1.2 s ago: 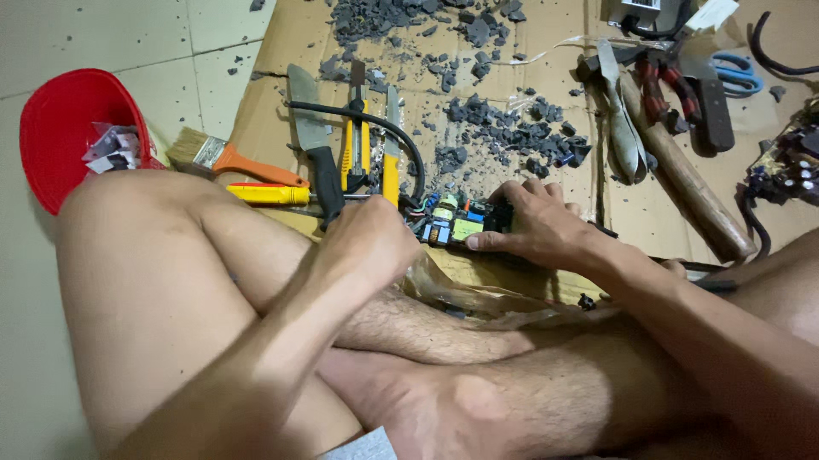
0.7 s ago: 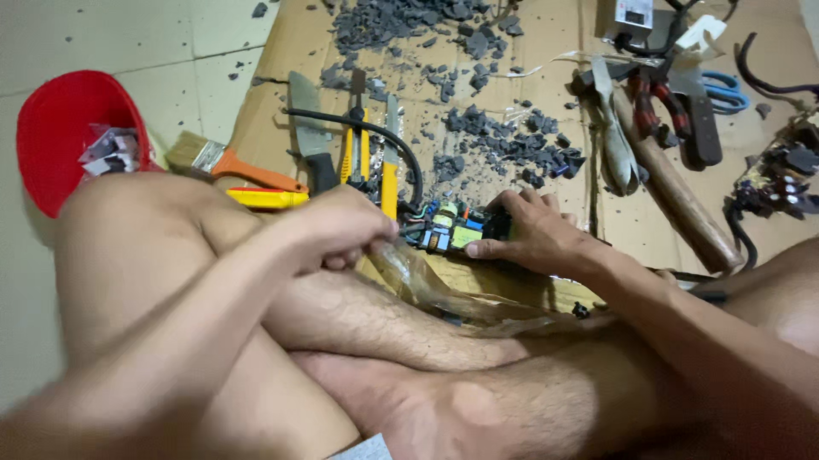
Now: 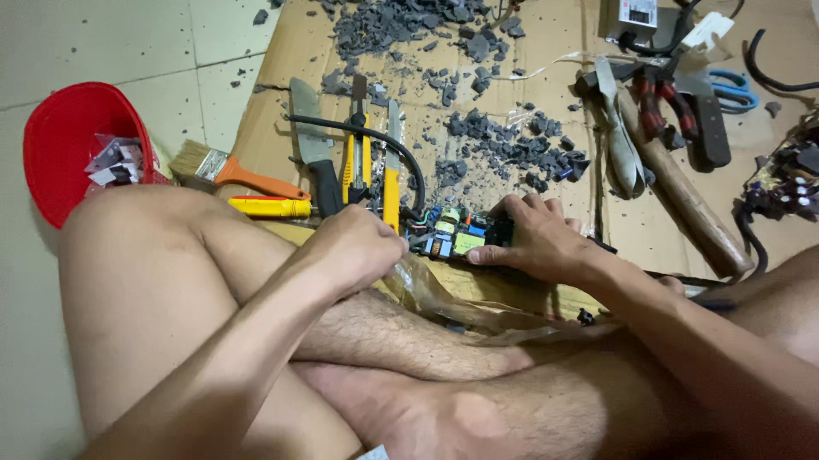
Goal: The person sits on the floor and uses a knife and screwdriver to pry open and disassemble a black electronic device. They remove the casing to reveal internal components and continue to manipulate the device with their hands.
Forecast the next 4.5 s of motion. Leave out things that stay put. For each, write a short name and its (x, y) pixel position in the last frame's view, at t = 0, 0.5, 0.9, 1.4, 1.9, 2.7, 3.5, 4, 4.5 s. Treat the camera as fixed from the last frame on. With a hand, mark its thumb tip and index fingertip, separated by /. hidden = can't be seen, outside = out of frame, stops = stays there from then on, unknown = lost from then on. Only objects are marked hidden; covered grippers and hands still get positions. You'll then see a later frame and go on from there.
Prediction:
circuit board with black cable: (465, 236) (465, 237) (464, 234) (464, 237) (462, 227) (491, 224) (471, 226) stops
crumpled clear plastic strip: (431, 294) (434, 293) (449, 306) (434, 298) (401, 271) (463, 317) (491, 322) (449, 310) (449, 310)
left hand: (398, 250)/(403, 263) (401, 249)/(407, 262) (419, 262)/(421, 277) (423, 213)/(421, 219) (469, 268)/(471, 281) (452, 242)/(451, 244) (448, 253)/(450, 267) (443, 229)/(418, 235) (423, 236)/(405, 220)

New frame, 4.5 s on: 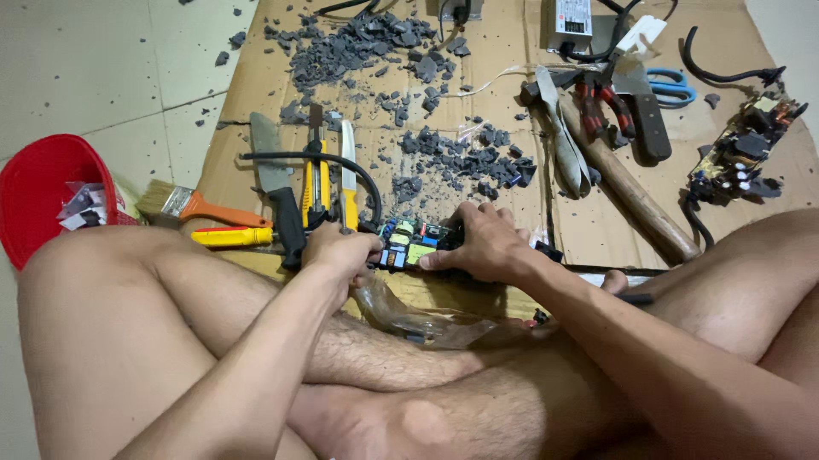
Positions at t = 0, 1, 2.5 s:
thin metal tool: (344, 220) (380, 192) hidden
left hand: (377, 253)/(362, 239) (383, 244)/(381, 241) (354, 289)/(359, 288)

